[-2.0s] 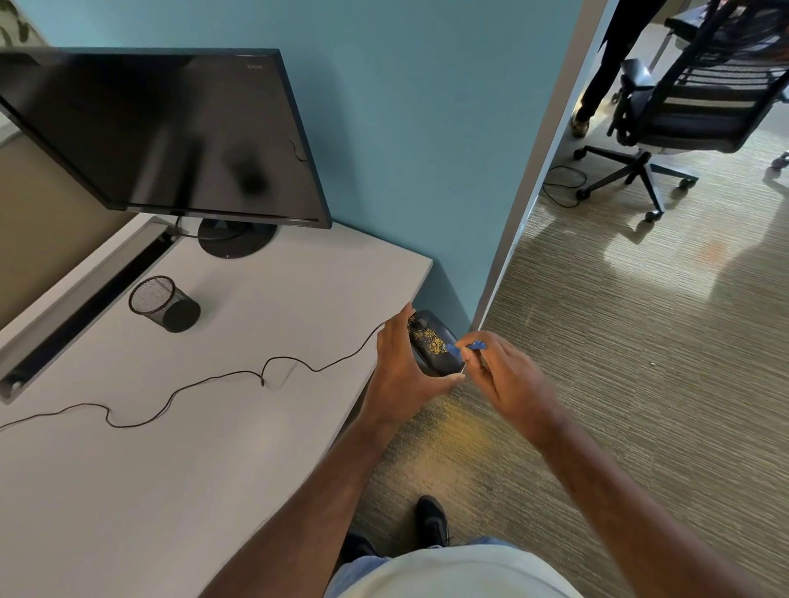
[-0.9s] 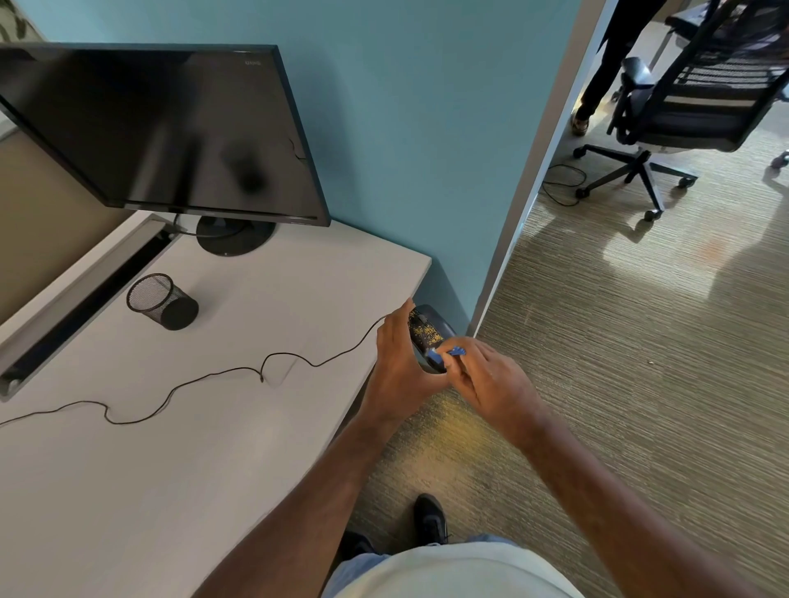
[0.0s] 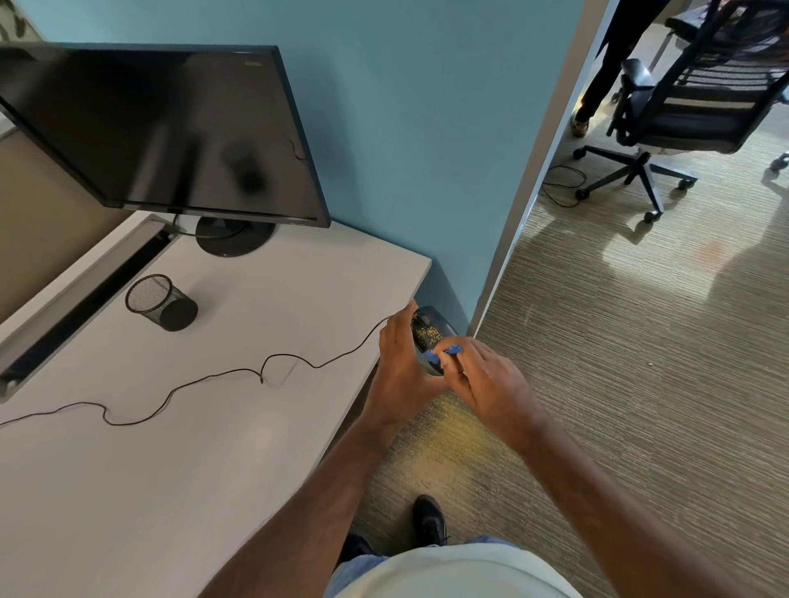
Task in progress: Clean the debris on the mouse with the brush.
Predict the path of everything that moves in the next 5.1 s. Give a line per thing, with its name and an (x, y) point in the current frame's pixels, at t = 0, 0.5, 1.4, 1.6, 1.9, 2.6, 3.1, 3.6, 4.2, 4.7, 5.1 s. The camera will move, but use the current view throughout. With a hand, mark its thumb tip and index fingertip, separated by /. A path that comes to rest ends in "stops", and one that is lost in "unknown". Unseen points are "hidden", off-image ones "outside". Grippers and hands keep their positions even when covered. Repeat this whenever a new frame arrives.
black wired computer mouse: (432, 337) (440, 339) (440, 341) (437, 341) (434, 334) (438, 345) (445, 347) (433, 340) (433, 346) stops
small blue brush: (444, 354) (467, 328) (461, 326) (454, 332) (439, 353) (448, 334) (461, 327) (438, 349) (435, 343) (457, 315) (452, 321)
left hand: (463, 373)/(413, 306) (465, 376)/(411, 304) (466, 379)/(412, 307) (466, 378)/(413, 306) (460, 373)/(413, 306) (468, 385)/(408, 302) (472, 389)/(409, 308) (465, 389)/(409, 308) stops
right hand: (444, 359)/(438, 349) (468, 333)/(465, 323) (464, 330)/(460, 321) (457, 338)/(452, 329) (439, 359)/(433, 348) (451, 340)/(445, 330) (464, 330)/(459, 320) (438, 355)/(430, 343) (436, 349)/(426, 338) (459, 316)/(456, 312) (454, 317)/(456, 326)

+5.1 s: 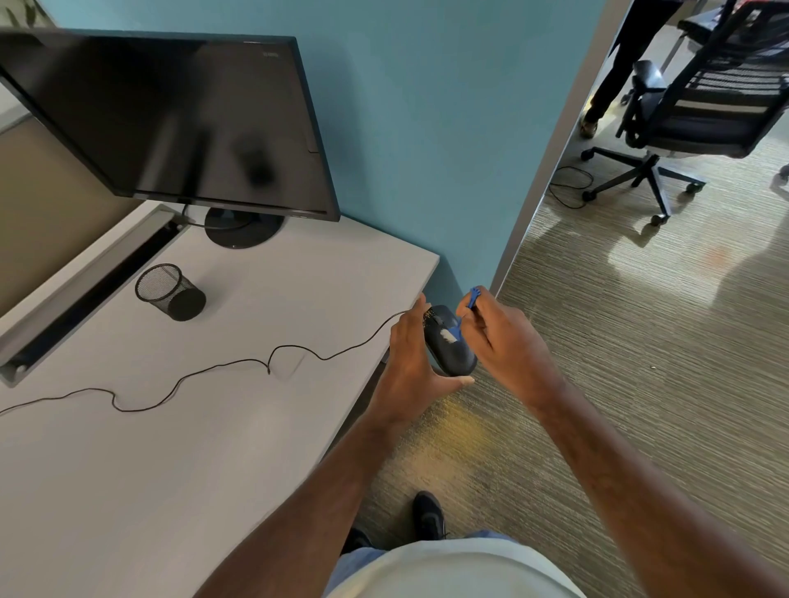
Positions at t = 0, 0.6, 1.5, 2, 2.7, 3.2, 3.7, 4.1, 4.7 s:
small blue brush: (464, 316) (468, 307) (472, 307) (475, 312) (476, 322) (479, 320) (484, 309) (472, 318) (503, 329)
left hand: (473, 386)/(419, 303) (475, 383)/(422, 303) (474, 378)/(422, 297) (474, 381)/(422, 300) (475, 383)/(423, 304) (477, 384)/(425, 304) (477, 386)/(425, 306) (477, 380)/(424, 305) (482, 366)/(425, 292)
right hand: (465, 312)/(466, 321) (468, 302)/(468, 309) (474, 307)/(475, 312) (476, 309)/(476, 319) (475, 321)/(478, 330) (477, 318)/(484, 327) (484, 307)/(482, 313) (480, 318)/(468, 315) (507, 331)/(498, 336)

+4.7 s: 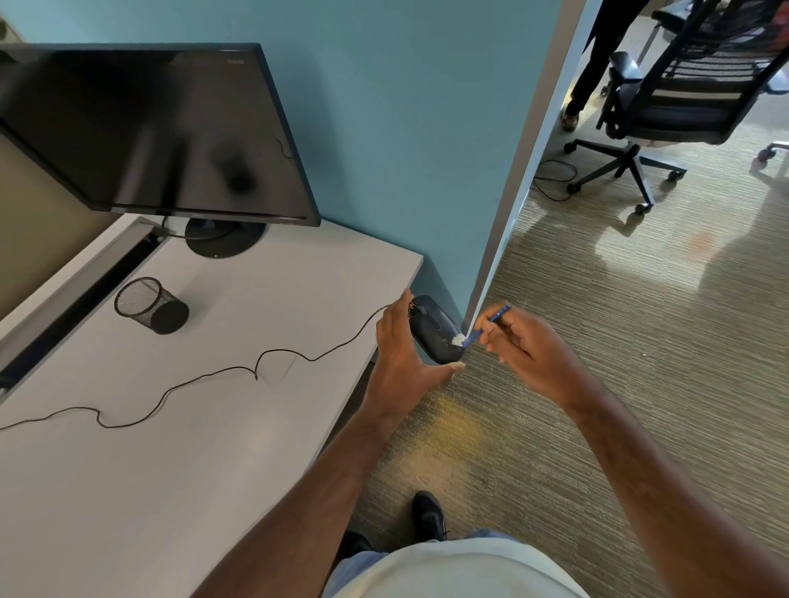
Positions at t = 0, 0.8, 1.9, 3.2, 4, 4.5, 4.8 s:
small blue brush: (482, 327) (457, 296) (447, 322) (441, 348) (457, 318) (478, 318) (476, 304)
right hand: (486, 329)/(477, 335) (461, 297)/(457, 297) (451, 328)/(441, 323) (438, 351)/(435, 351) (460, 317)/(453, 322) (479, 316)/(471, 318) (478, 296)/(471, 301)

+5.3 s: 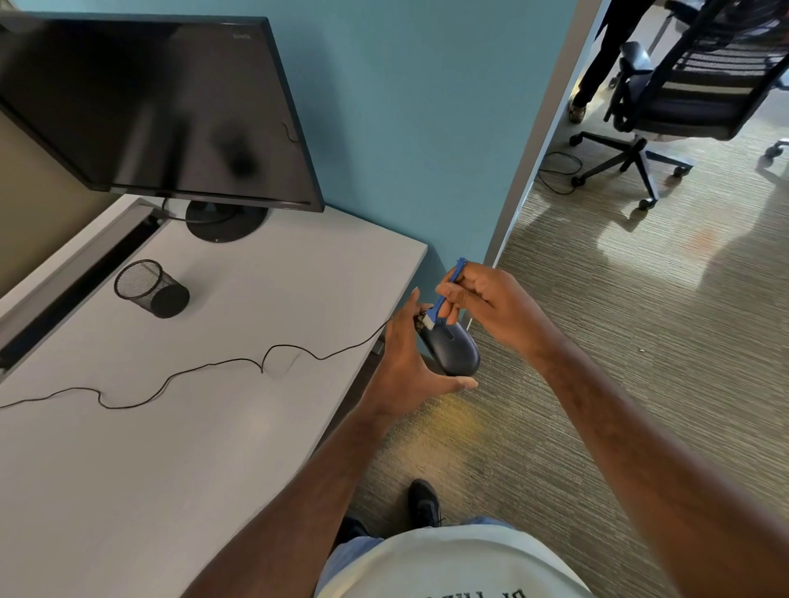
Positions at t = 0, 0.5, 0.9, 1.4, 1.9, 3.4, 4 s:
small blue brush: (445, 293) (420, 297) (425, 292) (457, 279) (441, 293) (438, 281) (446, 271)
left hand: (475, 385)/(419, 296) (472, 386)/(427, 297) (472, 390)/(423, 295) (471, 391)/(417, 304) (471, 392)/(422, 307) (472, 388)/(410, 298) (467, 374)/(402, 289)
right hand: (444, 288)/(443, 297) (414, 295)/(421, 303) (419, 287)/(427, 292) (449, 276)/(457, 283) (438, 291)/(441, 299) (427, 280)/(435, 282) (440, 269)/(443, 276)

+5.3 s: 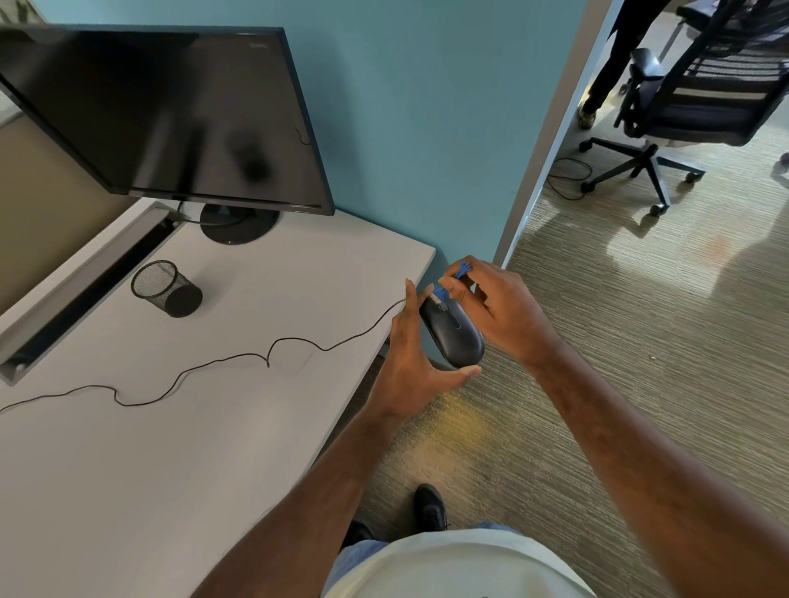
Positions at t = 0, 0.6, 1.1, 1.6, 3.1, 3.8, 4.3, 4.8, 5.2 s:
black wired computer mouse: (451, 330) (451, 328) (451, 327) (453, 331) (443, 326) (447, 322) (449, 317) (454, 317) (439, 311)
small blue brush: (450, 284) (453, 281) (454, 277) (456, 286) (487, 304) (510, 310) (495, 288) (483, 278) (490, 321)
left hand: (475, 371)/(408, 283) (475, 370)/(408, 281) (477, 370)/(412, 282) (476, 371)/(413, 285) (470, 365)/(406, 286) (474, 362)/(413, 283) (477, 354)/(414, 278) (479, 352)/(418, 276) (470, 348)/(405, 274)
right hand: (452, 281)/(450, 278) (450, 285)/(448, 276) (457, 281)/(452, 270) (455, 285)/(453, 291) (481, 292)/(484, 309) (512, 292)/(503, 309) (503, 277)/(491, 293) (484, 278)/(473, 286) (488, 318)/(485, 333)

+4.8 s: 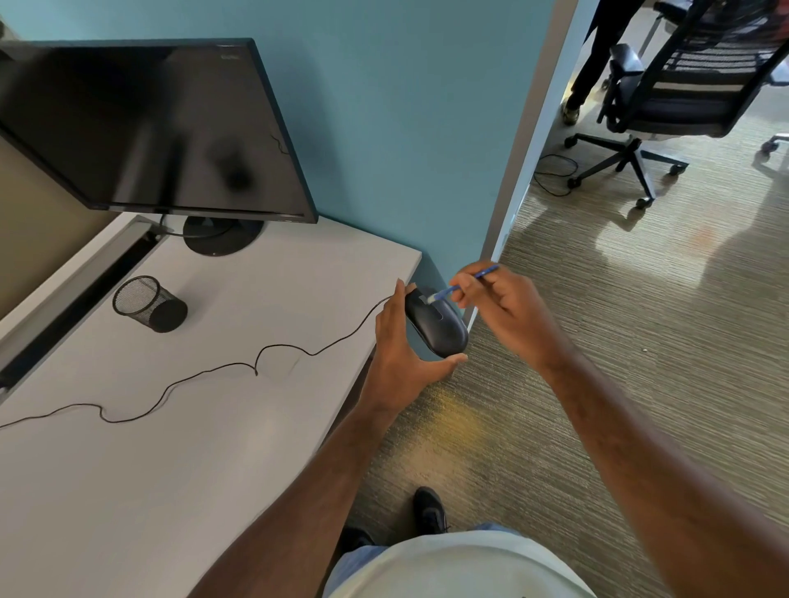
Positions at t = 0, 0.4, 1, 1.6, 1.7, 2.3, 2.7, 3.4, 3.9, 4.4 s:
black wired computer mouse: (436, 323) (422, 318) (423, 326) (426, 318) (428, 319) (430, 321) (426, 318) (425, 316) (415, 317) (398, 324)
small blue brush: (462, 284) (472, 327) (418, 304) (472, 296) (459, 283) (456, 295) (454, 293) (460, 304) (470, 320) (463, 320)
left hand: (463, 358)/(399, 283) (453, 354)/(386, 282) (460, 355)/(390, 284) (458, 350)/(388, 280) (459, 353)/(389, 281) (457, 354)/(392, 284) (454, 354)/(390, 284) (451, 352)/(389, 282) (443, 350)/(377, 283) (427, 358)/(359, 292)
right hand: (463, 284)/(453, 292) (470, 324)/(467, 339) (416, 303)/(409, 306) (469, 286)/(459, 298) (462, 278)/(448, 287) (456, 287)/(452, 303) (454, 285)/(447, 300) (454, 297)/(461, 318) (470, 304)/(465, 326) (460, 311)/(451, 325)

